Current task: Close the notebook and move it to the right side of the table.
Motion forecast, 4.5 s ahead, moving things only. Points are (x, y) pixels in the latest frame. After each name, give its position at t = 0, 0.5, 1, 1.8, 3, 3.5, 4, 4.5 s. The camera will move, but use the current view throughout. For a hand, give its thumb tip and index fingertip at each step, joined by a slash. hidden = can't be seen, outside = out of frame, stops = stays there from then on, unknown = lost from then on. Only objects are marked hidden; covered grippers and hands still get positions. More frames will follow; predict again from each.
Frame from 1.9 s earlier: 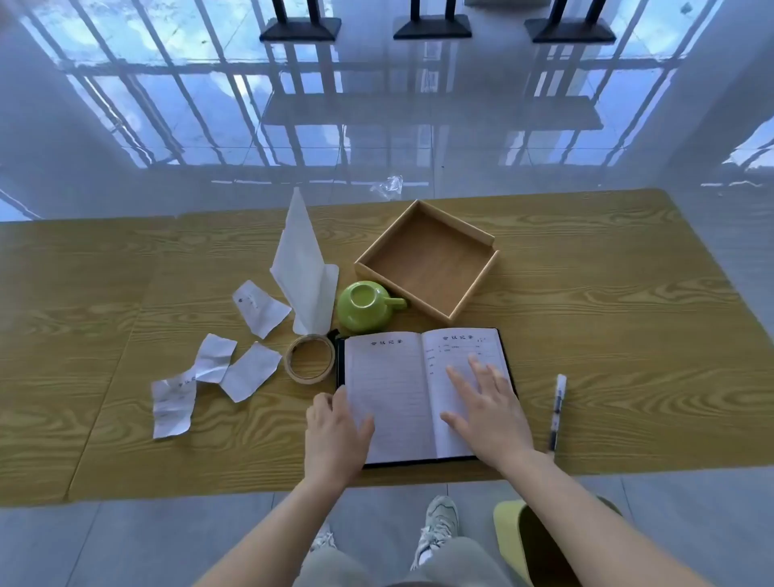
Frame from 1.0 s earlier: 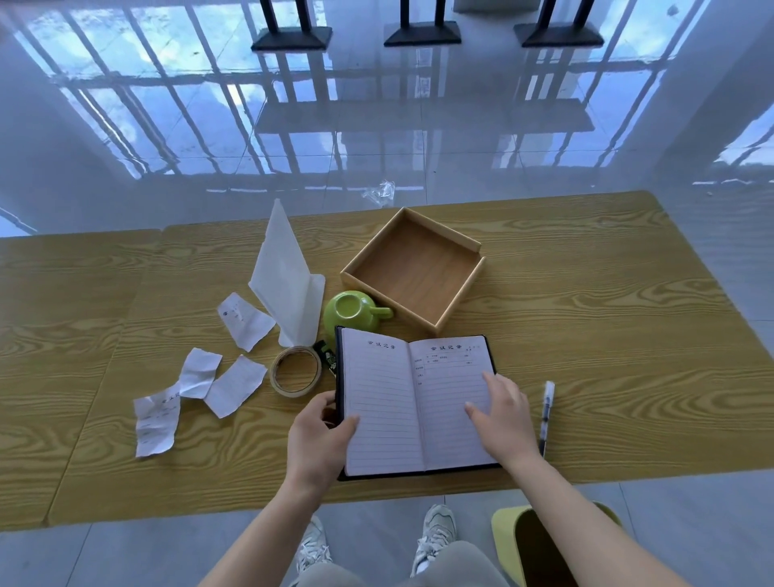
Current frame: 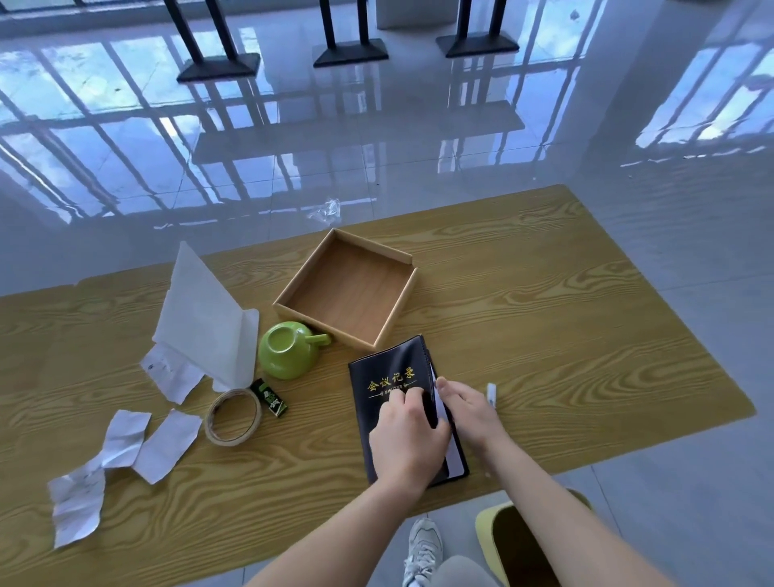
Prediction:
black notebook: (405, 411) (409, 415) (402, 420) (393, 422) (375, 423) (375, 422) (387, 420) (391, 422)
pen: (491, 402) (491, 402) (489, 443) (494, 425) (383, 420) (370, 422) hidden hidden
left hand: (441, 411)/(426, 400) (446, 489)/(420, 422) (393, 518)/(404, 456) (376, 527)/(383, 461) (335, 482)/(337, 441) (335, 486)/(335, 440) (373, 513)/(386, 459) (396, 520)/(402, 466)
right hand: (436, 380)/(427, 383) (438, 402)/(434, 390) (479, 400)/(484, 390) (490, 424)/(495, 411) (383, 412)/(388, 396) (387, 427)/(362, 419) (453, 406)/(442, 417) (423, 417)/(428, 396)

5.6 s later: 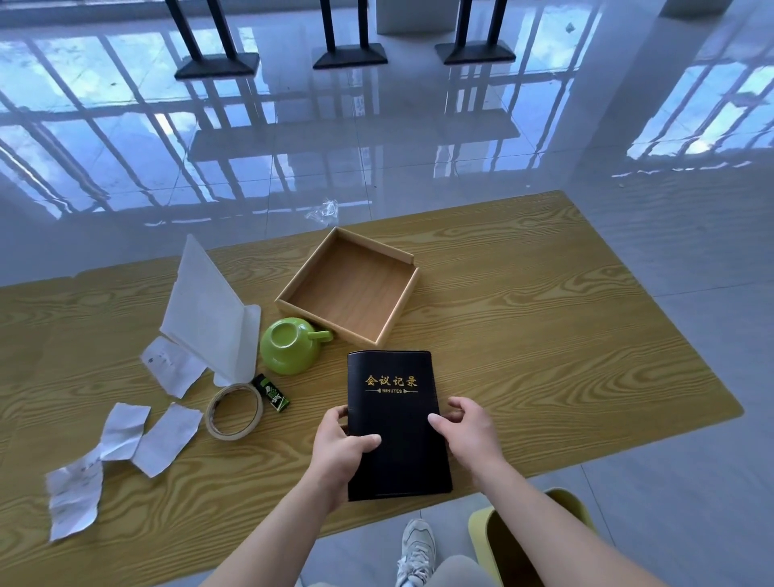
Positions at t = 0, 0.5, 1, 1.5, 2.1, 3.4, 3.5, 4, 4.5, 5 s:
black notebook: (397, 422) (414, 396) (444, 376) (501, 338) (565, 313) (573, 287) (573, 286) (571, 284) (580, 279) (580, 279)
left hand: (380, 443)/(356, 410) (397, 410)/(389, 376) (421, 376)/(416, 352) (493, 331)/(489, 311) (572, 306)/(555, 296) (611, 318)/(597, 279) (609, 317)/(598, 278) (607, 314)/(598, 275) (583, 294)/(577, 262) (490, 287)/(480, 250)
right hand: (431, 416)/(447, 400) (451, 393)/(453, 393) (478, 373)/(481, 375) (542, 327)/(545, 337) (612, 289)/(607, 290) (616, 299)/(618, 276) (617, 297)/(620, 274) (617, 295)/(618, 272) (621, 279)/(622, 258) (532, 269)/(529, 241)

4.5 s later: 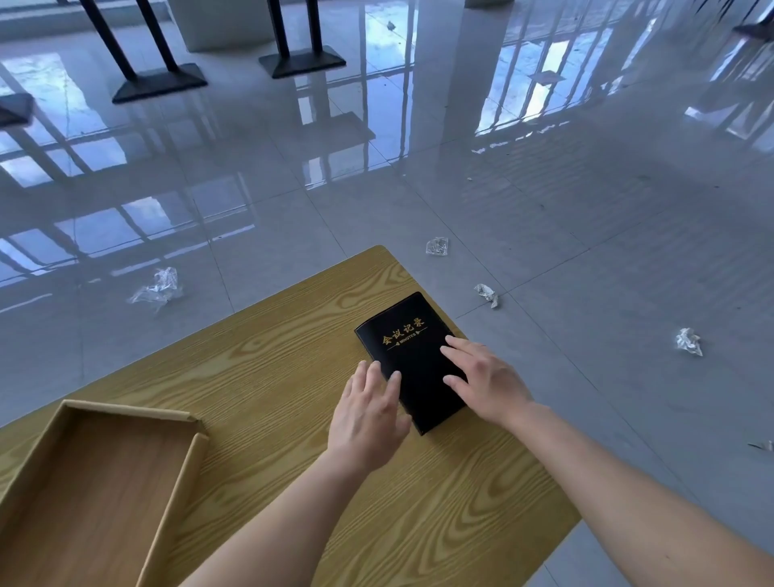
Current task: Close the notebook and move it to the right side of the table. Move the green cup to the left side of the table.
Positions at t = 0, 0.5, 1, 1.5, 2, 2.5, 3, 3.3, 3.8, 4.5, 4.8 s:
left hand: (409, 411)/(395, 366) (276, 466)/(253, 412) outside/(52, 554) outside outside outside outside outside outside outside outside
right hand: (447, 373)/(444, 342) (330, 416)/(320, 373) (187, 502)/(170, 448) outside/(41, 561) outside outside outside outside outside outside outside

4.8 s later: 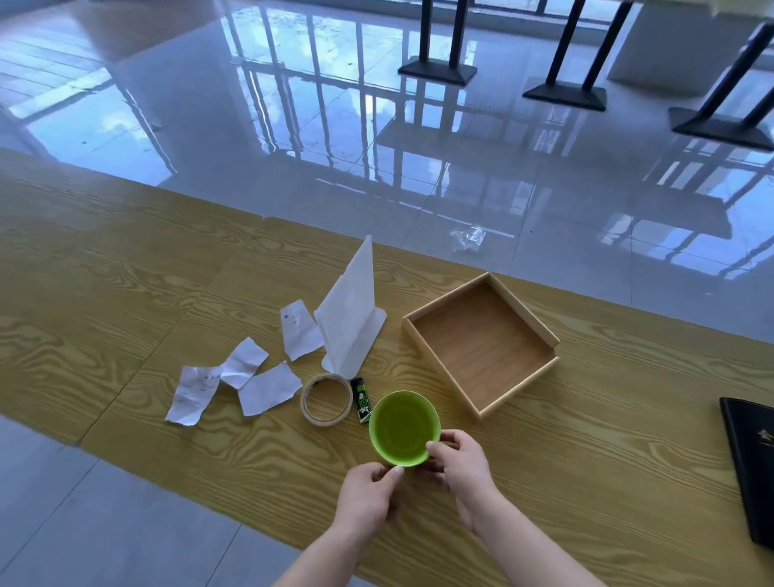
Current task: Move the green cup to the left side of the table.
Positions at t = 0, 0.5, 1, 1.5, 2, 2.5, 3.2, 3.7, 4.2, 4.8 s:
green cup: (404, 427) (352, 432) (215, 402) (171, 336) (190, 318) stops
left hand: (401, 470)/(393, 492) (346, 480)/(350, 498) (214, 448)/(221, 464) (161, 371)/(169, 383) (179, 349)/(183, 364) (179, 346)/(183, 356) (174, 340)/(178, 350) (172, 342)/(174, 347) (157, 345)/(163, 352) (196, 404)/(203, 395)
right hand: (428, 447)/(428, 439) (389, 438)/(383, 442) (279, 448)/(267, 423) (243, 472)/(242, 437) (246, 458)/(247, 427) (248, 459)/(248, 427) (249, 459)/(249, 429) (249, 459)/(249, 429) (248, 460)/(247, 428) (262, 441)/(255, 417)

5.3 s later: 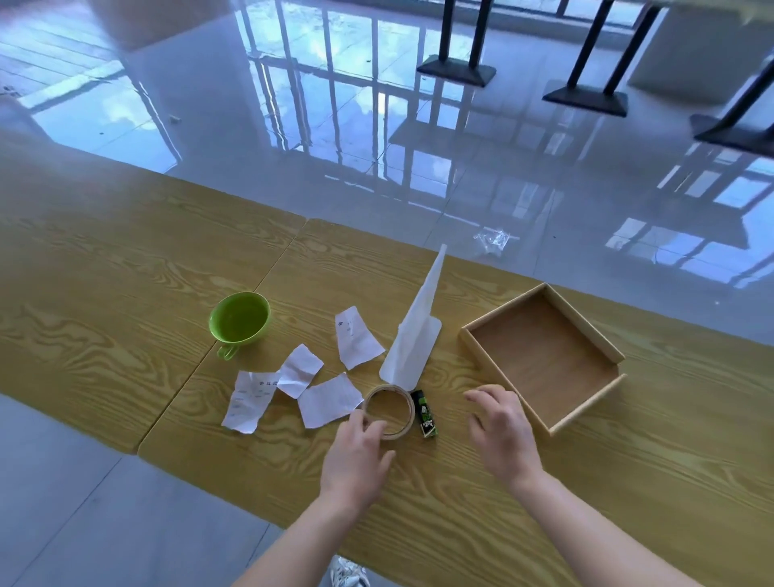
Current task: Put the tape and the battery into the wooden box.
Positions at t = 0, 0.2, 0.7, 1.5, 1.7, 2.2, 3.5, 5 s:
tape roll: (388, 411) (394, 413) (445, 404) (454, 394) (454, 394) (444, 396) (404, 291) (357, 261)
black and green battery pack: (424, 413) (424, 413) (424, 413) (424, 413) (424, 413) (475, 390) (428, 274) (386, 247)
wooden box: (543, 356) (543, 356) (548, 370) (542, 391) (538, 393) (546, 428) (477, 330) (428, 295)
white plastic sign stand: (415, 327) (415, 327) (415, 327) (415, 327) (415, 319) (401, 335) (366, 258) (317, 225)
left hand: (396, 446)/(385, 422) (415, 448)/(401, 433) (441, 425)/(454, 425) (412, 352)/(380, 327) (401, 342)/(391, 360) (395, 374)/(394, 386) (354, 281)/(350, 287) (310, 243)/(306, 242)
right hand: (476, 422)/(466, 398) (505, 402)/(513, 380) (513, 417)/(512, 419) (611, 398)/(633, 382) (617, 406)/(625, 402) (610, 473)/(623, 476) (530, 346)/(537, 348) (471, 304)/(486, 303)

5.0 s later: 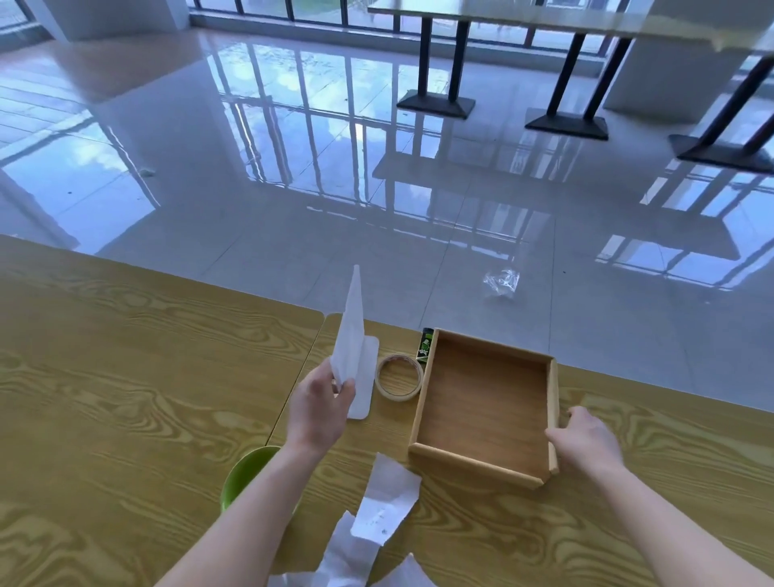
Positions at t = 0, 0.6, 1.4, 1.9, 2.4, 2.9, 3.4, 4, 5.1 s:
tape roll: (399, 376) (395, 375) (395, 375) (395, 375) (395, 375) (397, 373) (399, 377) (412, 369) (474, 411)
black and green battery pack: (426, 345) (418, 353) (418, 353) (418, 353) (418, 353) (420, 346) (418, 351) (439, 325) (446, 369)
white plastic sign stand: (352, 345) (351, 343) (332, 329) stops
left hand: (350, 378)/(343, 375) (340, 381)/(341, 384) (317, 365)/(308, 374) (314, 365)/(306, 374) (314, 372)/(283, 350) (388, 387)/(394, 374) (390, 396)/(390, 399) (406, 392)/(400, 398) (427, 415)/(412, 382)
right hand: (554, 430)/(568, 421) (377, 316)/(381, 276) (345, 298)/(332, 284) (344, 299)/(334, 287) (362, 301)/(365, 277) (421, 337)/(414, 329) (422, 351)/(417, 341) (433, 338)/(436, 309) (442, 379)/(442, 355)

